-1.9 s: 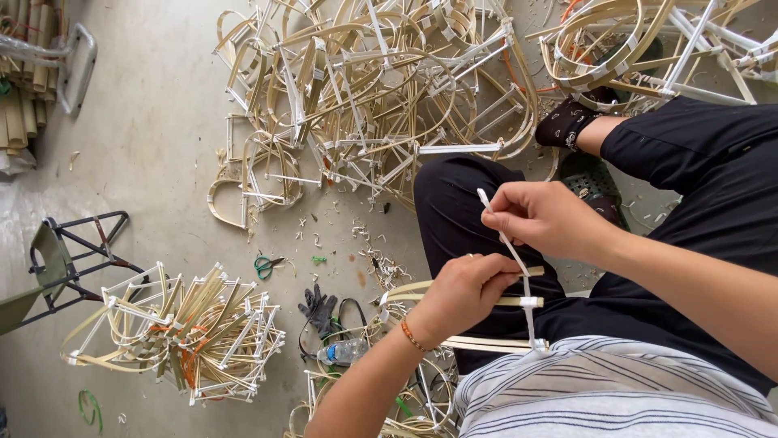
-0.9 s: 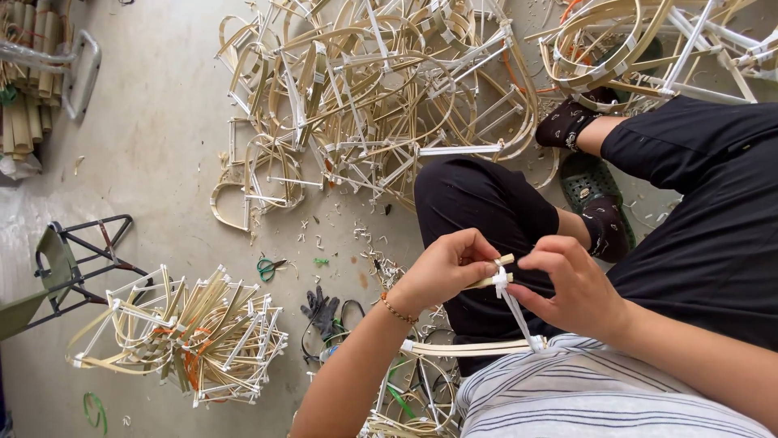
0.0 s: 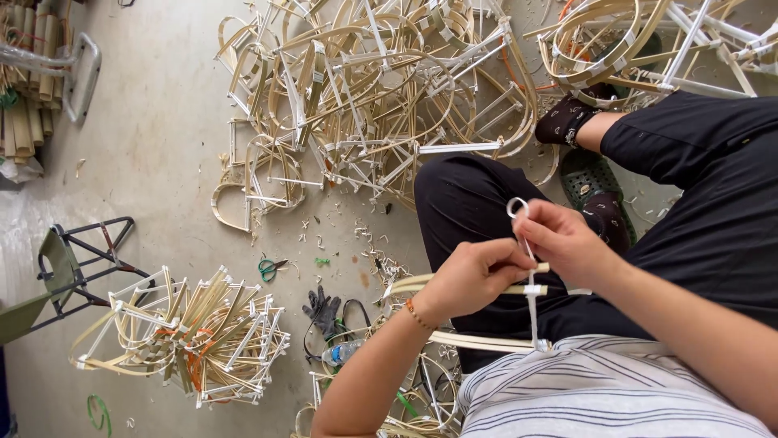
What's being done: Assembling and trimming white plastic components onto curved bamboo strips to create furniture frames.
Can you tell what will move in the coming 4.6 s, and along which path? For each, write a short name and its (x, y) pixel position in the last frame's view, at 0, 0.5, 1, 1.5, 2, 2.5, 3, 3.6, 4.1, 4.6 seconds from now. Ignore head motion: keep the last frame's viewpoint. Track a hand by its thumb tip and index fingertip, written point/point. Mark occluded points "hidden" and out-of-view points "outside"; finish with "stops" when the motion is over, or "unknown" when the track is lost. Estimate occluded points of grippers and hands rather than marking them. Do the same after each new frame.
white binding strip: (520, 219) (500, 273) (542, 268) (510, 256) (505, 235) (525, 240) (515, 235) (501, 252) (507, 252) (519, 267)
left hand: (519, 276)/(523, 269) (496, 256)/(506, 247) (506, 257)/(513, 244) (507, 265)/(502, 256) (520, 271)/(509, 264) (509, 263)/(500, 260) (521, 259)/(511, 251) (494, 257)/(491, 252) (496, 260)/(494, 254) (503, 268)/(500, 263)
right hand: (528, 226)/(525, 235) (538, 247)/(522, 229) (548, 275)/(536, 259) (552, 267)/(512, 255) (515, 244)/(509, 254) (556, 252)/(538, 244) (527, 225)/(516, 225) (513, 266)/(502, 259) (518, 268)/(506, 257) (526, 249)/(520, 261)

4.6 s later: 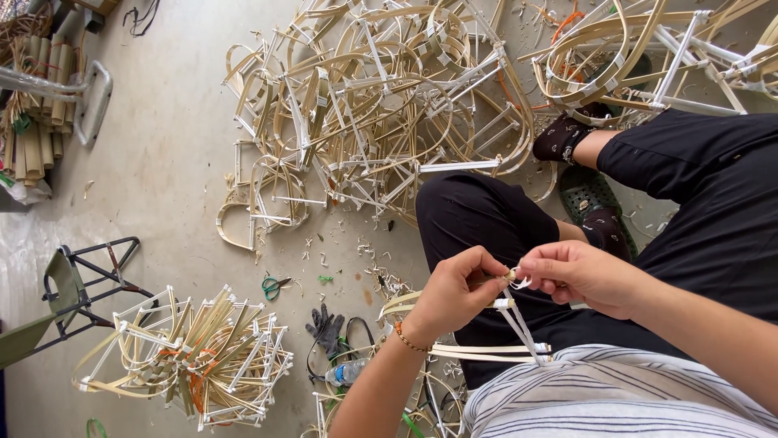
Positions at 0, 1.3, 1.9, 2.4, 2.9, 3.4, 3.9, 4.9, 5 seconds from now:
U-shaped bamboo frame with white crossbars: (468, 326) (462, 329) (462, 329) (463, 328) (465, 331) (480, 309) (477, 230) (544, 252) (529, 244)
white binding strip: (520, 280) (510, 266) (510, 264) (512, 275) (509, 284) hidden hidden hidden hidden
teal-handled scissors: hidden hidden hidden hidden hidden hidden outside outside (773, 276)
left hand: (504, 281)/(501, 276) (506, 276)/(499, 271) (501, 278)/(502, 269) (502, 277)/(510, 265) (497, 290)/(509, 279) (475, 298)/(487, 255) (450, 162)/(454, 147) (626, 175)/(646, 181) (621, 169)/(640, 174)
right hand: (527, 262)/(521, 273) (526, 261)/(505, 236) (513, 263)/(505, 256) (521, 265)/(523, 280) (500, 271)/(513, 288) (742, 225)/(727, 230) outside outside (764, 264)/(695, 262)

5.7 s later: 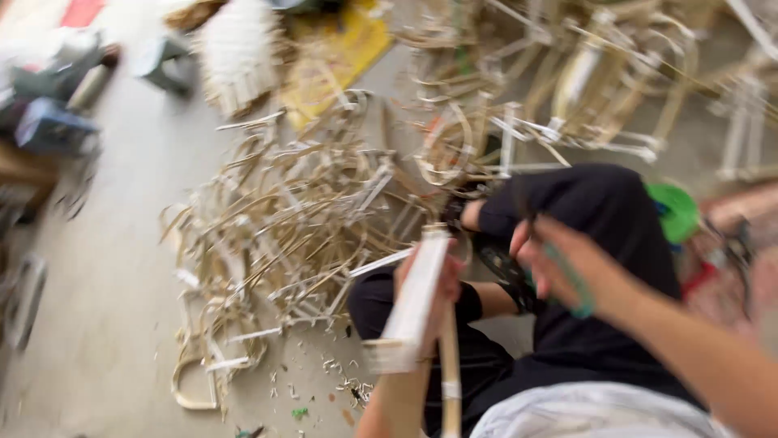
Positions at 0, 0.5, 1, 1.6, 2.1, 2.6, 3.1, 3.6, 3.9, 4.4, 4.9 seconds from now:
U-shaped bamboo frame with white crossbars: (419, 328) (443, 318) (425, 313) (501, 348) (517, 380) (550, 378) (503, 409) (463, 303) (463, 298) (536, 256) (527, 290)
teal-handled scissors: (553, 255) (655, 217) (682, 237) stops
red-handled pruning shears: (727, 258) (727, 258) (727, 255) outside (612, 320) (604, 335) (586, 304) (623, 319) (655, 331) stops
left hand: (432, 254)/(449, 245) (454, 284)/(466, 277) (445, 286)/(456, 288) (515, 282)/(530, 281) (507, 309)/(523, 296) (520, 311)/(530, 297) (518, 303)/(531, 292) (390, 239)/(393, 217) (378, 235)/(376, 211) (466, 331)/(433, 277) (457, 320)/(428, 282)
right hand: (531, 239)/(526, 249) (645, 237)/(656, 208) (686, 273)/(757, 279) (759, 320)/(734, 316) (641, 379)/(606, 327) (641, 384)/(599, 310) (614, 338)/(607, 306) (715, 271)/(711, 266) (646, 288)/(624, 245) (593, 296)/(578, 286) (588, 349)/(576, 325)

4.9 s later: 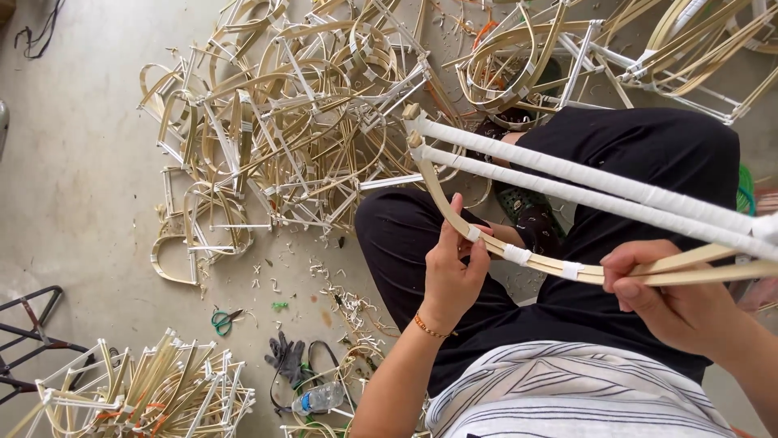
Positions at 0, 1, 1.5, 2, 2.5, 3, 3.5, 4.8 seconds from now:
U-shaped bamboo frame with white crossbars: (571, 219) (494, 235) (525, 263) (530, 256) (511, 246) (566, 131) (545, 119) (513, 124)
left hand: (482, 241)/(459, 196) (453, 231)/(473, 238) (521, 268)/(516, 268) (531, 259)/(523, 268) (463, 230)/(458, 254) (462, 212)/(474, 192) (452, 203)/(471, 200) (458, 179)/(452, 154)
right hand: (622, 288)/(613, 263) (562, 266)/(544, 269) (582, 266)/(574, 275) (580, 253)/(579, 265) (559, 244)/(562, 251) (708, 54)/(680, 92) (649, 17)/(616, 51) (548, 230)/(564, 194)

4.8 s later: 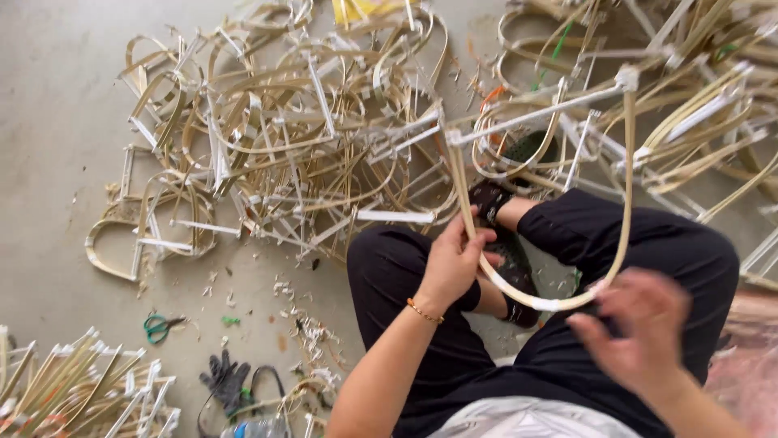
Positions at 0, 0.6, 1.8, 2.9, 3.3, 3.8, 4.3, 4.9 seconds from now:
U-shaped bamboo frame with white crossbars: (547, 195) (567, 279) (555, 326) (308, 144) hidden hidden hidden hidden
U-shaped bamboo frame with white crossbars: (520, 131) (520, 131) (520, 131) (520, 131) (526, 131) (584, 118) (551, 254) (534, 325)
left hand: (483, 235)/(477, 207) (471, 262)/(470, 231) (485, 314)/(485, 276) (279, 192)/(289, 185) (407, 249)/(385, 230) (399, 246)/(382, 231) (471, 230)/(469, 202) (460, 256)/(468, 233)
right hand: (572, 309)/(597, 279) (620, 357)/(609, 342) (622, 320)/(600, 283) (588, 224)/(585, 194) (523, 162)/(542, 145) (622, 164)/(628, 143) (598, 322)/(605, 277) (587, 385)/(598, 320)

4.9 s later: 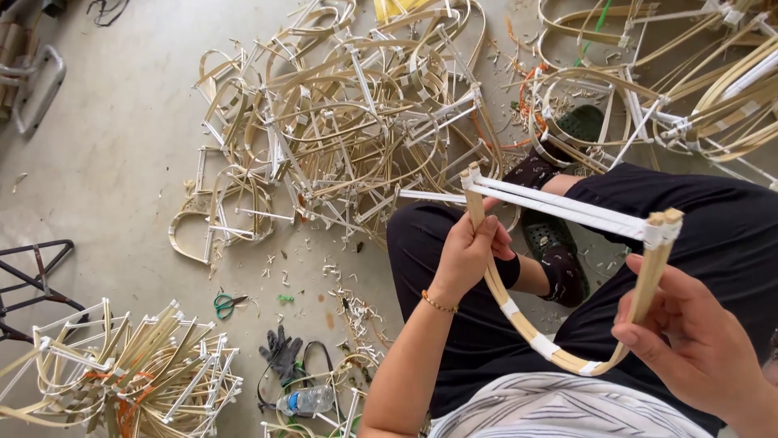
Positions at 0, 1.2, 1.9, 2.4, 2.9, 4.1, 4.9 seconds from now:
red-handled pruning shears: outside outside outside outside outside (702, 334) (651, 323)
U-shaped bamboo frame with white crossbars: (565, 274) (619, 265) (574, 309) (577, 305) (592, 276) (590, 315) (604, 349)
left hand: (491, 217)/(499, 198) (565, 259)/(574, 244) (613, 318)/(601, 322) (615, 318)/(609, 316) (588, 288)/(592, 251) (612, 261)/(635, 249) (602, 272)/(613, 273)
right hand: (625, 336)/(634, 269) (641, 267)/(632, 237) (636, 323)/(651, 352) (622, 318)/(626, 338) outside (710, 401)/(695, 334) (648, 359)/(645, 306)

